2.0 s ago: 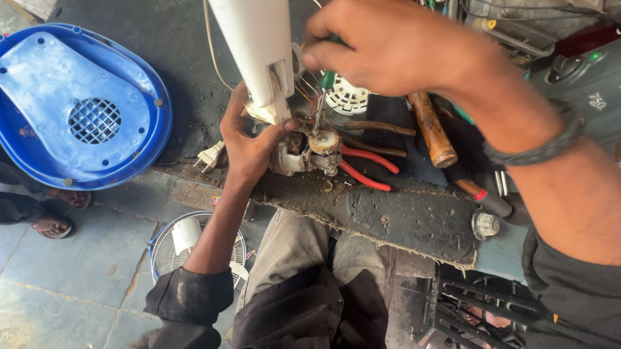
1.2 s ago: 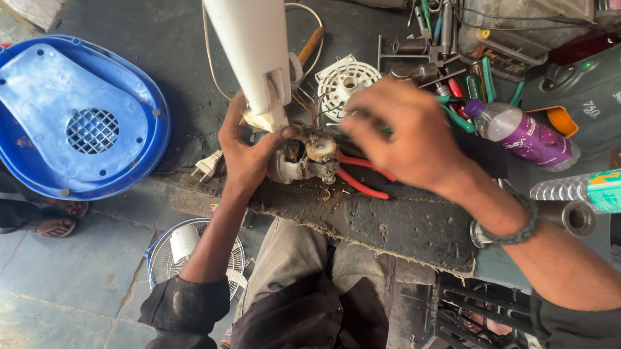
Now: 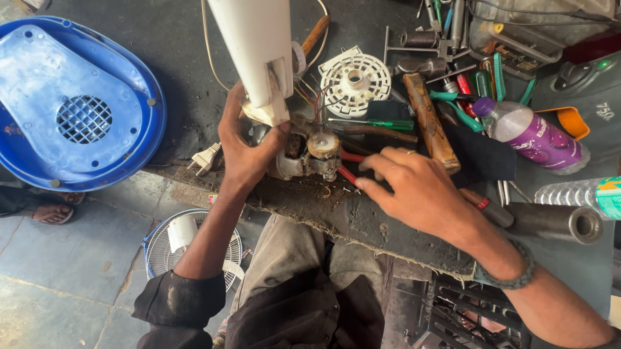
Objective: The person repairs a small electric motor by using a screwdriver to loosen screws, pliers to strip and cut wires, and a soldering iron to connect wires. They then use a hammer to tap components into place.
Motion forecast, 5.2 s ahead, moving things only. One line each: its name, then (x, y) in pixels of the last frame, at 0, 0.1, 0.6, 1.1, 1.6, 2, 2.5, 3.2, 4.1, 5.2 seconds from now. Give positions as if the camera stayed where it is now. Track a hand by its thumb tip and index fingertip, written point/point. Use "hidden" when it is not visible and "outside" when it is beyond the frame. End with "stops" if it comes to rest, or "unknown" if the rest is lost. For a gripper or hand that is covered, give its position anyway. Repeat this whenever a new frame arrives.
fan motor with white plastic stand: (266, 92) (268, 92) (272, 85) (271, 83) (268, 69) (229, 48) (222, 55) (222, 51) (218, 52) (219, 71)
paintbrush with orange wooden handle: (307, 47) (307, 47) (307, 47) (343, 51) (391, 57) (454, 75) (295, 168) (306, 205) (348, 165) (360, 36)
left hand: (285, 127)/(257, 76) (284, 124)/(259, 76) (276, 113)/(258, 76) (273, 110)/(259, 80) (263, 91)/(251, 61) (227, 63)/(207, 38) (222, 69)/(198, 43) (224, 67)/(201, 44) (222, 70)/(199, 45) (225, 85)/(196, 57)
right hand: (361, 183)/(366, 168) (363, 172)/(369, 159) (335, 65)/(328, 52) (304, 69)/(292, 50) (395, 36)/(384, 19) (423, 43)/(424, 39) (286, 157)/(280, 124) (293, 181)/(288, 157) (332, 167)/(333, 144) (335, 74)/(326, 50)

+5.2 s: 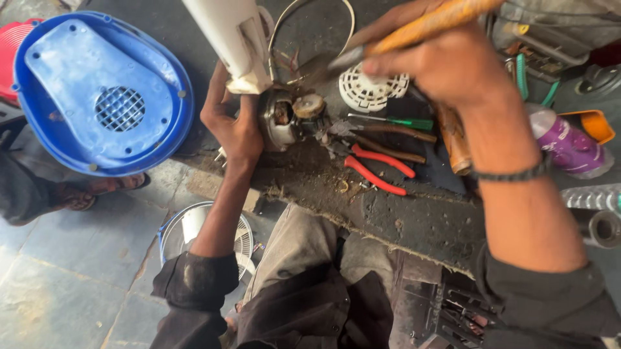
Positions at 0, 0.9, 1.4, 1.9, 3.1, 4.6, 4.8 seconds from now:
fan motor with white plastic stand: (246, 70) (247, 69) (246, 68) (248, 52) (252, 63) (257, 69) (257, 69)
paintbrush with orange wooden handle: (393, 41) (333, 49) (315, 96) (291, 107) (329, 64) (367, 84) (397, 48)
left hand: (252, 84)/(225, 55) (235, 96)/(223, 56) (211, 93)/(222, 58) (203, 96)/(222, 55) (212, 98)/(229, 56) (221, 98)/(230, 57) (222, 99)/(230, 56)
right hand: (362, 77)/(354, 53) (292, 86)/(285, 58) (305, 99)/(296, 80) (283, 109)/(270, 93) (306, 87)/(303, 70) (352, 96)/(356, 74) (358, 81)/(361, 57)

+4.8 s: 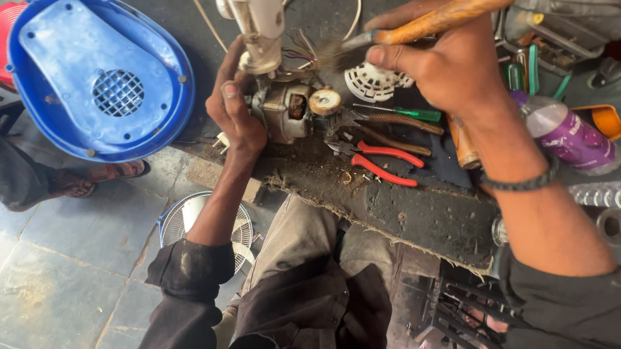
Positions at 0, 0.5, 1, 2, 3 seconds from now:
paintbrush with orange wooden handle: (408, 31) (403, 42) (408, 51) (347, 54) (419, 63)
left hand: (225, 85)/(233, 41) (234, 85)/(234, 42) (268, 88)/(235, 44) (233, 83)/(229, 47) (244, 79)/(232, 44)
right hand: (366, 67)/(369, 40) (372, 66)/(381, 49) (361, 70)/(365, 49) (329, 82)/(335, 61) (377, 84)/(385, 66)

